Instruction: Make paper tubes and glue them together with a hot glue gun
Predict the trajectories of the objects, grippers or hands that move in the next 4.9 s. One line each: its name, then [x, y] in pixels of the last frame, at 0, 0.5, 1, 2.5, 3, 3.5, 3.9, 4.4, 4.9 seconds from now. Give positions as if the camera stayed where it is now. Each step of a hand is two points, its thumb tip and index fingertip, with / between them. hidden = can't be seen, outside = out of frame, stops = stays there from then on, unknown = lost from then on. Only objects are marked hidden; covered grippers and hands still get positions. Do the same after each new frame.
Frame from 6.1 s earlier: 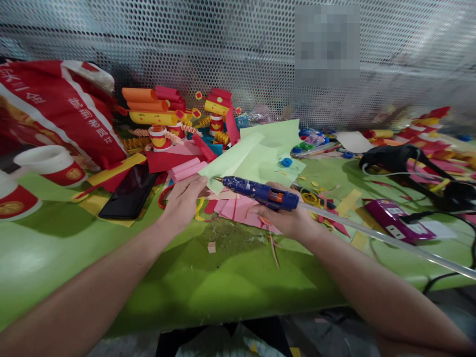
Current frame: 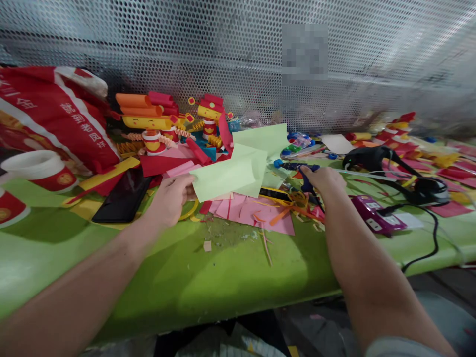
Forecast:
light green paper rolled into a tube: [222, 178] [227, 180] [229, 186] [222, 194] [229, 189] [227, 190] [226, 192] [230, 187] [229, 184]
left hand: [198, 176]/[203, 178] [196, 178]/[206, 177] [207, 184]/[214, 186] [213, 193]/[213, 202] [206, 186]/[207, 187] [203, 186]/[205, 187] [196, 182]/[208, 180] [199, 185]/[211, 180] [204, 185]/[215, 183]
right hand: [300, 168]/[311, 177] [247, 200]/[250, 190] [234, 203]/[233, 209] [229, 203]/[230, 204] [269, 163]/[267, 173] [255, 180]/[263, 182] [251, 182]/[255, 186] [266, 166]/[258, 176] [237, 205]/[247, 211]

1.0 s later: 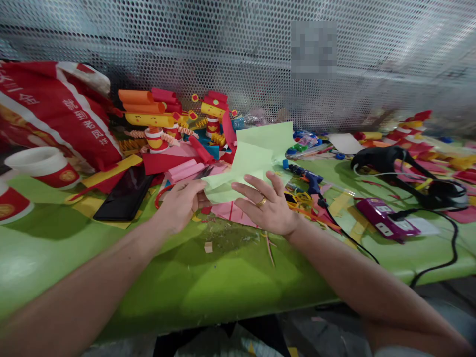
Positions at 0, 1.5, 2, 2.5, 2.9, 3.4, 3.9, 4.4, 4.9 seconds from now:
light green paper rolled into a tube: [232, 185] [225, 194] [231, 189] [230, 190] [228, 192] [233, 187] [231, 183] [230, 189] [236, 188]
left hand: [209, 183]/[217, 186] [215, 192]/[215, 202] [208, 186]/[209, 186] [205, 185]/[207, 186] [197, 181]/[210, 179] [200, 184]/[213, 179] [206, 184]/[218, 182] [222, 191]/[225, 196] [231, 196]/[234, 205]
right hand: [237, 204]/[236, 210] [232, 203]/[232, 205] [274, 163]/[272, 173] [259, 180]/[267, 183] [254, 182]/[259, 186] [271, 166]/[262, 176] [240, 206]/[250, 212] [234, 205]/[232, 207] [230, 201]/[230, 205]

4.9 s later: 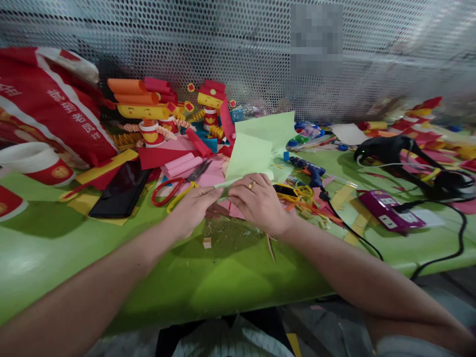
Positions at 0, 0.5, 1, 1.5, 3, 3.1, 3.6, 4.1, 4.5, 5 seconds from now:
light green paper rolled into a tube: [234, 182] [235, 183] [236, 183] [245, 175] [235, 174] stops
left hand: [229, 190]/[232, 200] [232, 190]/[231, 205] [239, 200]/[231, 211] [222, 188]/[221, 195] [211, 181]/[210, 184] stops
right hand: [228, 195]/[228, 200] [232, 194]/[230, 200] [231, 194]/[230, 197] [268, 171]/[273, 168] [265, 173]/[268, 171] [266, 172]/[271, 172] [270, 168]/[278, 173] [277, 163]/[270, 163] [287, 156]/[264, 167] [267, 168]/[268, 174]

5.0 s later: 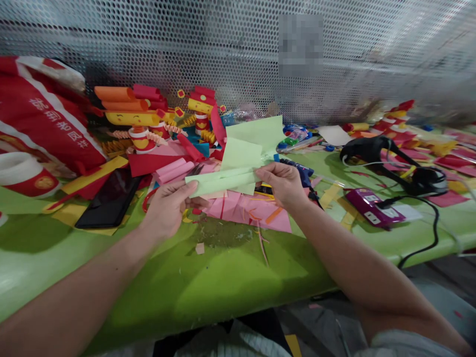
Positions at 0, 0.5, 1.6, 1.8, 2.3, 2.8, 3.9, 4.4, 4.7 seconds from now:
left hand: [201, 186]/[201, 187] [204, 187]/[204, 190] [211, 191]/[210, 194] [212, 190]/[210, 193] [216, 195]/[214, 194] [212, 193]/[211, 193] [210, 191]/[207, 190] [215, 197]/[214, 194] [219, 197]/[217, 192]
right hand: [256, 173]/[258, 178] [257, 170]/[259, 177] [252, 172]/[254, 181] [251, 172]/[254, 181] [251, 174]/[256, 181] [248, 176]/[256, 180] [257, 169]/[260, 163] [246, 180]/[246, 179] [242, 189]/[239, 173]

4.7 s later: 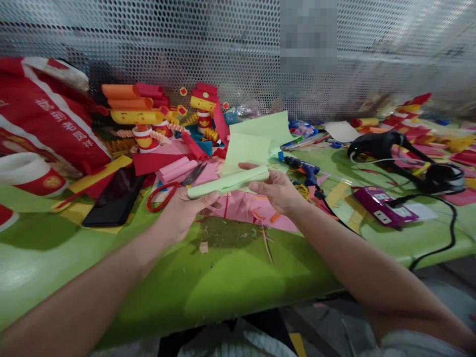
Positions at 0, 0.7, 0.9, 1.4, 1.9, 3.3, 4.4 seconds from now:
light green paper rolled into a tube: [228, 182] [229, 182] [226, 181] [231, 194] [222, 185] [217, 175] [215, 177]
left hand: [222, 196]/[221, 190] [222, 195]/[223, 195] [222, 195]/[222, 199] [230, 207]/[234, 196] [210, 201]/[214, 171] [203, 190]/[202, 186] [188, 173]/[185, 177]
right hand: [246, 187]/[242, 171] [252, 176]/[246, 167] [251, 179]/[256, 152] [231, 199]/[233, 183] [259, 165]/[255, 175] [251, 176]/[249, 172] [259, 169]/[259, 168]

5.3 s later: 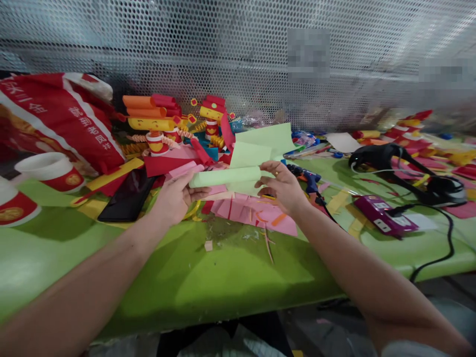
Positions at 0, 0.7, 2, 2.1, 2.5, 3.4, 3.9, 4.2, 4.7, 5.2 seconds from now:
light green paper rolled into a tube: [225, 178] [226, 184] [223, 192] [215, 184] [177, 148] [186, 165] [208, 184] [213, 184] stops
joined pair of pink paper tubes: [184, 171] [184, 171] [184, 171] [184, 171] [184, 171] [182, 180] [219, 155] [215, 166] stops
left hand: [195, 173]/[201, 176] [198, 174]/[196, 178] [199, 199]/[207, 192] [190, 192]/[197, 188] [156, 163]/[149, 158] [166, 173]/[162, 170] [188, 188]/[192, 178] [195, 188]/[196, 177] [196, 185]/[197, 179] [193, 185]/[194, 182]
right hand: [260, 176]/[264, 170] [251, 187]/[249, 184] [248, 189]/[245, 182] [250, 190]/[247, 181] [233, 176]/[224, 168] [186, 167]/[192, 173] [240, 162]/[246, 165] [238, 169]/[243, 170] stops

